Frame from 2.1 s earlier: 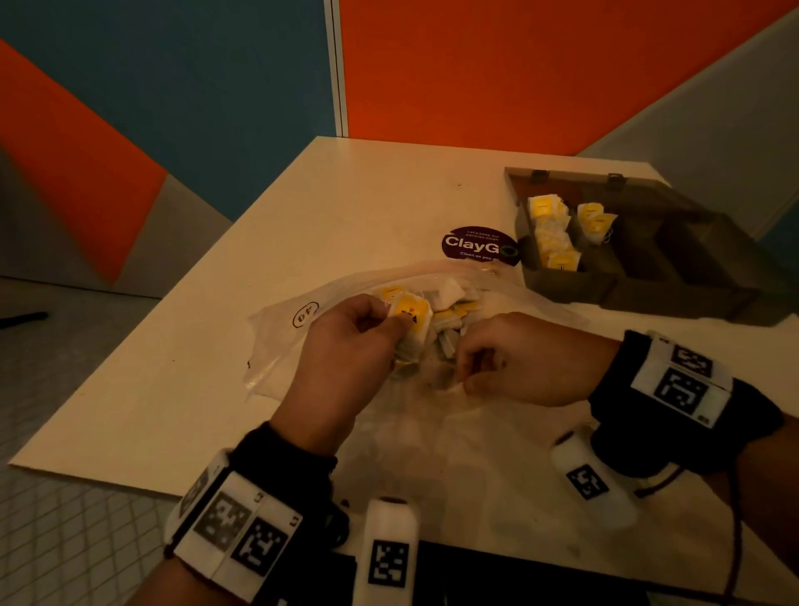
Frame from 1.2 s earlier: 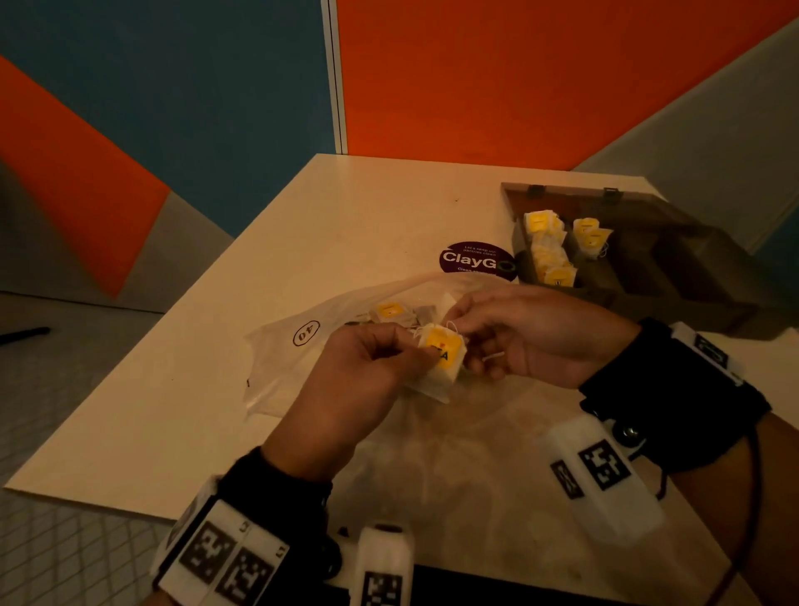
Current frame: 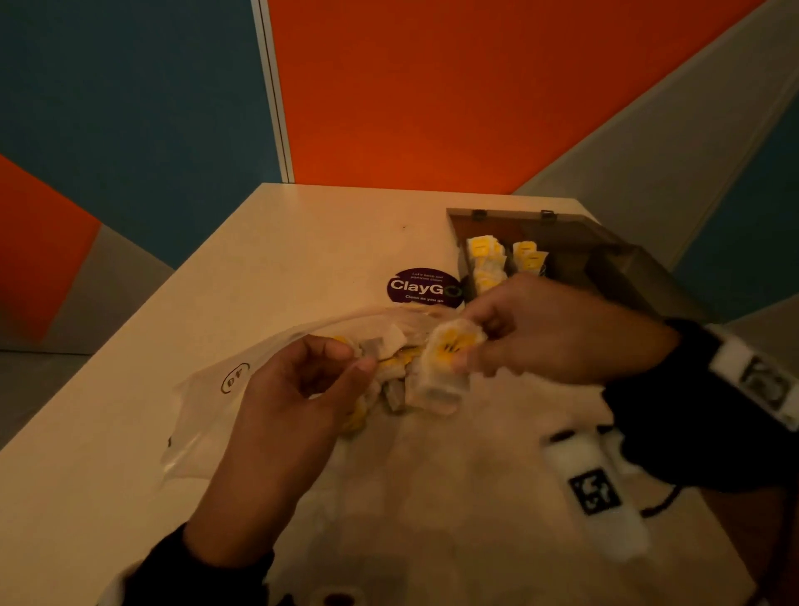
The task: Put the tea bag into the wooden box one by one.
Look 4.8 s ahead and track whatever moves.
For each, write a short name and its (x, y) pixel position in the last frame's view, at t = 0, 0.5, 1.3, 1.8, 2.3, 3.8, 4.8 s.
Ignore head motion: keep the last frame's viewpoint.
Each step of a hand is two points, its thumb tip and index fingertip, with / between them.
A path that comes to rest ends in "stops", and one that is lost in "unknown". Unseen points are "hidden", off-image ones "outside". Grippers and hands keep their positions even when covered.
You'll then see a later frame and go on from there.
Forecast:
tea bag bunch with yellow TEA tag: (446, 364) (501, 289) (497, 301) stops
clear plastic zip bag: (356, 394) (356, 394) (356, 394) (333, 386) (313, 384) (345, 382) (344, 377)
left hand: (372, 359)/(362, 361) (365, 367)/(360, 361) (339, 351)/(347, 338) (308, 336)/(341, 313) (305, 360)/(326, 328) (341, 343)/(352, 348) (338, 343)/(344, 345)
right hand: (446, 364)/(451, 367) (505, 288)/(498, 280) (499, 307)/(498, 303) (341, 419)/(330, 392) (314, 410)/(295, 386) (379, 345)/(376, 350) (401, 364)/(371, 358)

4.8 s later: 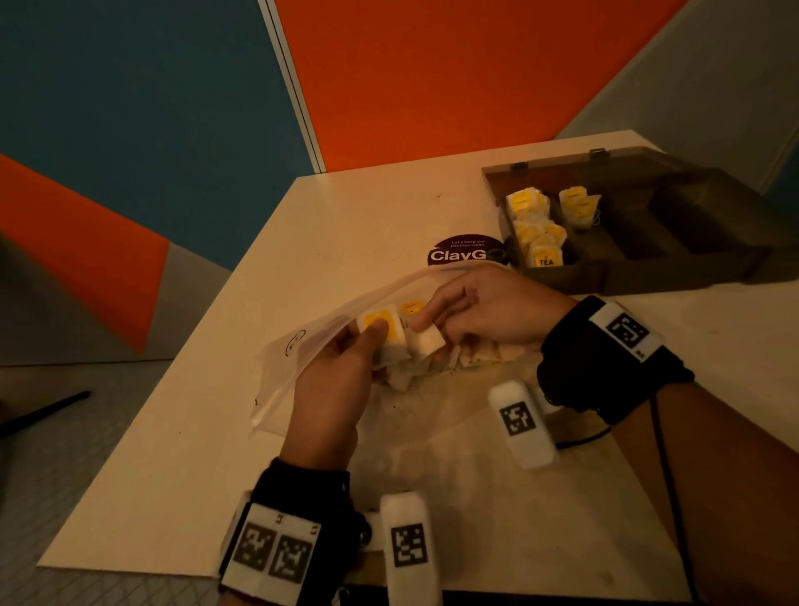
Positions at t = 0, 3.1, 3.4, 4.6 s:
tea bag bunch with yellow tag: (383, 334) hidden hidden (579, 208)
clear plastic zip bag: (393, 352) hidden (379, 342) (375, 342)

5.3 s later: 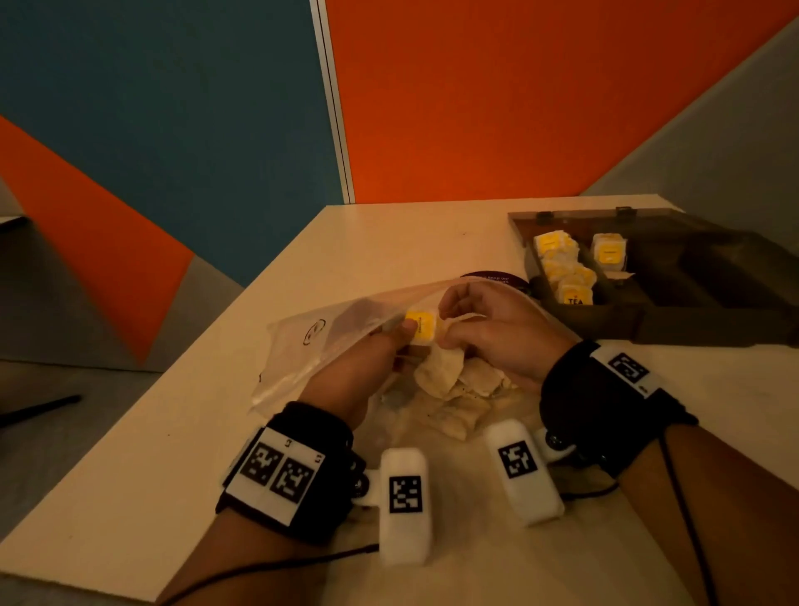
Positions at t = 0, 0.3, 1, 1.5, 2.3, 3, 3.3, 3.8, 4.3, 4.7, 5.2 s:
right hand: (435, 341)/(438, 316) (432, 320)/(435, 322) (446, 331)/(435, 303) (461, 316)/(452, 314) (442, 327)/(443, 304) (396, 382)/(435, 359) (435, 359)/(438, 356) (437, 349)/(439, 345) (431, 345)/(423, 342) (443, 321)/(430, 298) (446, 321)/(449, 312)

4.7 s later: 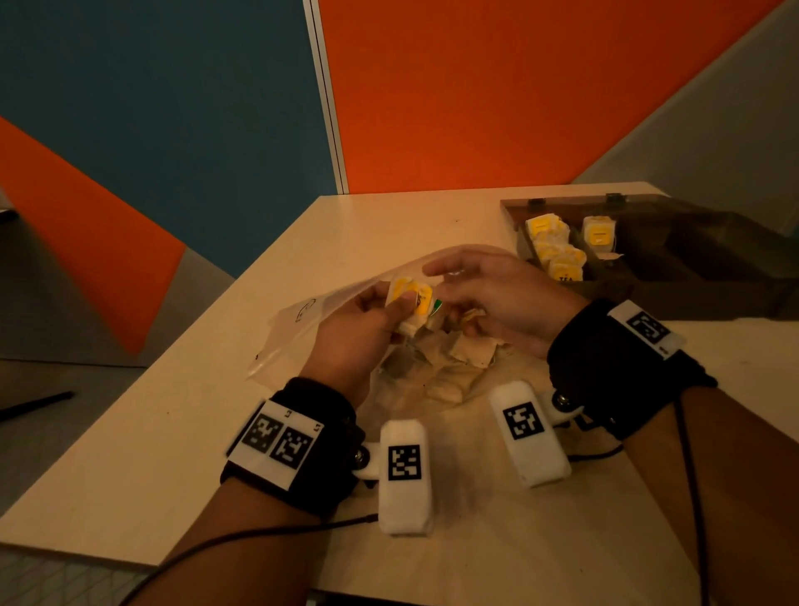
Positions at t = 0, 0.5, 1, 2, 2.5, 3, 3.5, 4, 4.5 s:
tea bag bunch with yellow and green tags: (413, 304) (425, 299) (421, 302) (636, 221) (603, 242) (600, 240) (604, 247) (608, 256) (608, 256)
clear plastic zip bag: (406, 337) (406, 339) (406, 340) (419, 310) (416, 301) (411, 300) (397, 307) (406, 307) (402, 311)
left hand: (416, 292)/(418, 296) (420, 291)/(434, 294) (418, 297)/(409, 302) (406, 257)/(410, 243) (389, 258)/(393, 226) (370, 261)/(383, 224) (378, 274)/(390, 228) (379, 271)/(396, 240) (387, 278)/(397, 248)
right hand: (438, 297)/(425, 275) (441, 298)/(443, 287) (438, 317)/(424, 309) (635, 217)/(642, 220) (610, 253)/(608, 243) (602, 241)/(600, 232) (459, 314)/(449, 314) (459, 312)/(455, 307) (450, 288)/(442, 287)

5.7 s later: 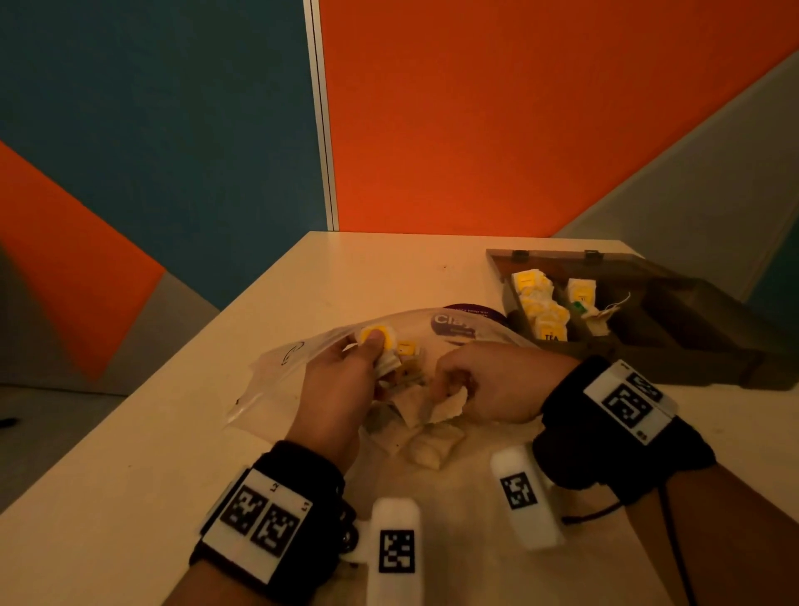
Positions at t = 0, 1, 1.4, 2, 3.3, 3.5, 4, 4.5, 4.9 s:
tea bag bunch with yellow tag: (380, 347) (399, 353) (394, 350) (402, 357) (409, 358) (414, 356) (415, 361) (434, 356) (627, 281)
clear plastic zip bag: (393, 384) (396, 382) (400, 381) (401, 383) (402, 377) (401, 375) (401, 379) (400, 380) (407, 371)
left hand: (380, 329)/(392, 338) (404, 326)/(407, 335) (393, 326)/(401, 324) (400, 337)/(425, 342) (410, 342)/(406, 366) (412, 342)/(416, 353) (411, 351)/(415, 348) (415, 334)/(423, 336) (395, 314)/(407, 324)
right hand: (455, 412)/(432, 405) (445, 391)/(440, 377) (444, 358)/(446, 363) (428, 351)/(432, 348) (452, 322)/(448, 326) (436, 332)/(436, 340) (426, 331)/(423, 336) (422, 362)/(437, 369) (618, 285)/(619, 284)

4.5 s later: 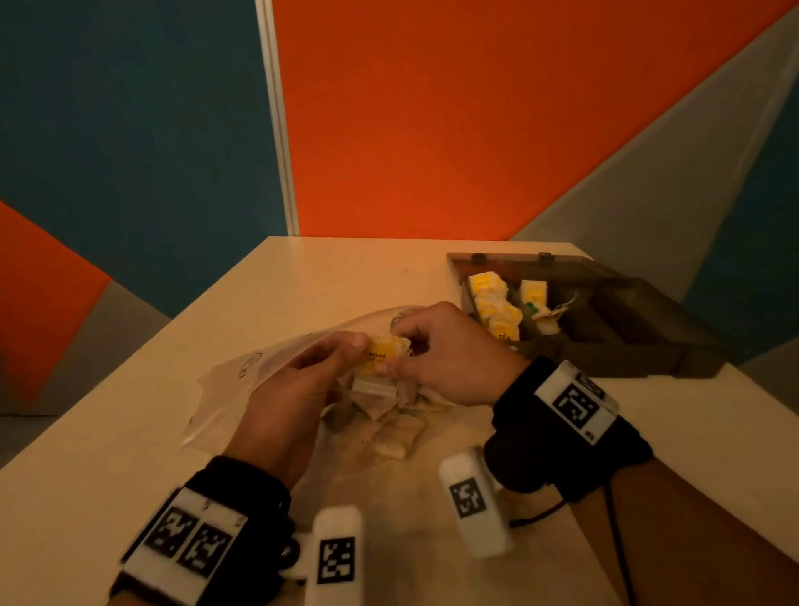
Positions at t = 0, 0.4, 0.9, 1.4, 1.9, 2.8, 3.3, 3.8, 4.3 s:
tea bag bunch with yellow tag: (382, 362) (565, 283) (546, 321) (537, 305) (543, 322) (543, 322) (543, 322) hidden hidden
clear plastic zip bag: (350, 387) (357, 377) (357, 380) (359, 376) (355, 372) (316, 397) (327, 452) (338, 419) (308, 426)
left hand: (363, 340)/(373, 342) (343, 321)/(357, 331) (325, 331)/(336, 351) (329, 331)/(328, 354) (301, 309)/(302, 349) (281, 355)/(270, 360) (328, 395)/(301, 455) (313, 367)/(296, 438) (292, 376)/(273, 442)
right hand: (373, 368)/(388, 375) (559, 287)/(561, 286) (547, 332)/(545, 317) (540, 315)/(544, 301) (460, 261)/(472, 263) (291, 425)/(284, 395) (405, 388)/(409, 389) (390, 363)/(392, 356) (377, 362)/(351, 360)

